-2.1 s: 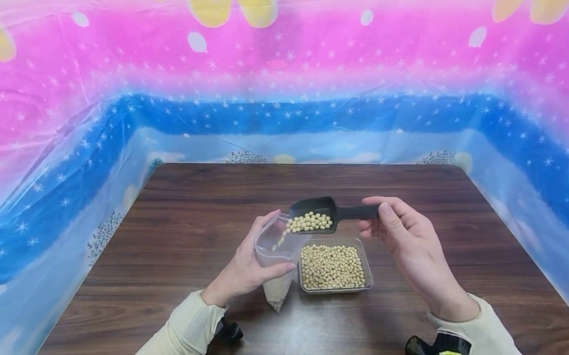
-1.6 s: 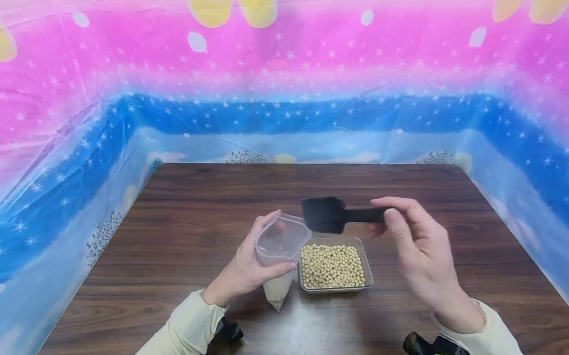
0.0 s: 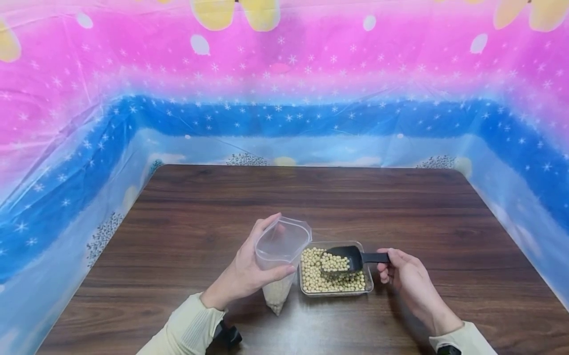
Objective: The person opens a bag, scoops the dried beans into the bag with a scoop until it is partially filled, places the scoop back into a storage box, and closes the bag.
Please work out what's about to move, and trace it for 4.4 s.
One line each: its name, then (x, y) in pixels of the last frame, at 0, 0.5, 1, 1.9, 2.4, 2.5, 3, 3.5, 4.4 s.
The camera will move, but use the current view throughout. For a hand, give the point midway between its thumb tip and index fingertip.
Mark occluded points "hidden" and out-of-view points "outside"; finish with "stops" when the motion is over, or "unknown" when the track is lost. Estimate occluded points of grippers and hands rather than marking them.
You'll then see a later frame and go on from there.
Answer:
black plastic scoop: (352, 259) (369, 240) (349, 222) (326, 230) (365, 237) (368, 248) (356, 266) (348, 268) (368, 238)
right hand: (372, 247) (390, 231) (380, 217) (358, 221) (385, 221) (378, 230) (373, 246) (365, 254) (390, 231)

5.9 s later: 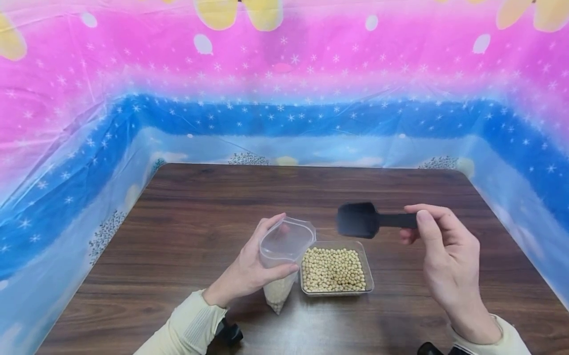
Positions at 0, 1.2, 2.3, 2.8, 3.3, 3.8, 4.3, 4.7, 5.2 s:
black plastic scoop: (371, 220) (349, 265) (366, 221) (335, 224) (328, 229) (374, 223) (366, 261) (359, 261) (349, 265)
right hand: (398, 212) (367, 251) (395, 216) (367, 215) (358, 219) (392, 213) (363, 240) (366, 237) (363, 249)

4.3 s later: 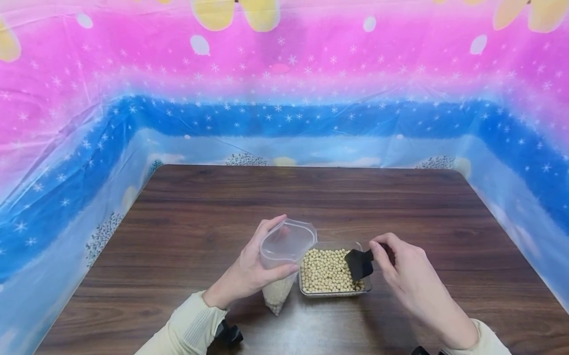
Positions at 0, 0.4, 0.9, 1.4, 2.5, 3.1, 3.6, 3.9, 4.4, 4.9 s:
black plastic scoop: (364, 261) (357, 261) (347, 265) (350, 264) (364, 230) (331, 229) (327, 234) (333, 233) (365, 253) (358, 265)
right hand: (360, 241) (364, 238) (361, 250) (366, 250) (388, 223) (364, 220) (359, 224) (367, 221) (367, 234) (354, 241)

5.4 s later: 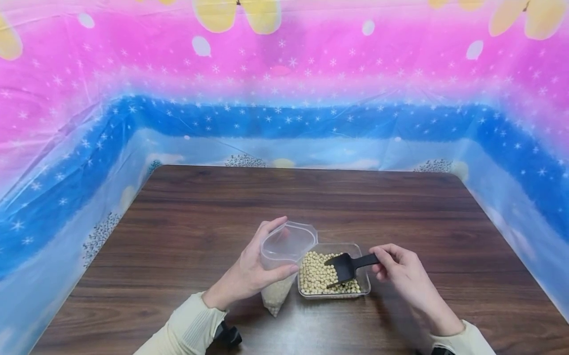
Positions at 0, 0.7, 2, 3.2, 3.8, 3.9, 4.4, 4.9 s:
black plastic scoop: (350, 265) (348, 264) (337, 227) (342, 224) (359, 267) (359, 267) (351, 267) (347, 270)
right hand: (362, 246) (365, 250) (367, 219) (376, 214) (352, 243) (352, 243) (363, 248) (364, 254)

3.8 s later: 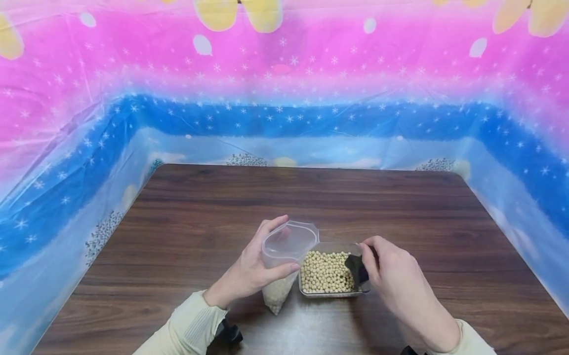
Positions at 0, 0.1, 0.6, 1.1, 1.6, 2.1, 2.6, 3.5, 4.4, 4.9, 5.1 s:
black plastic scoop: (359, 267) (359, 267) (352, 267) (348, 269) (361, 253) (353, 230) (331, 233) (364, 247) (351, 261) (344, 266) (345, 263)
right hand: (353, 243) (353, 243) (364, 247) (365, 254) (381, 242) (381, 221) (361, 221) (371, 229) (363, 239) (361, 250) (364, 248)

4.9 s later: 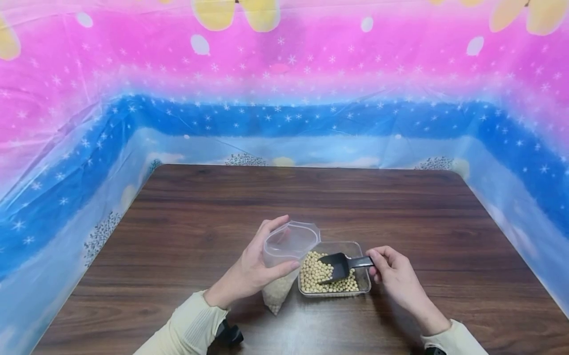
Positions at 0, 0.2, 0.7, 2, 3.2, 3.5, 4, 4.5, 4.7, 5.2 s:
black plastic scoop: (343, 265) (344, 263) (362, 242) (329, 235) (366, 257) (360, 266) (343, 266) (339, 267) (342, 263) (357, 251)
right hand: (360, 249) (363, 247) (381, 232) (360, 222) (363, 236) (355, 242) (359, 248) (358, 253) (363, 251) (377, 242)

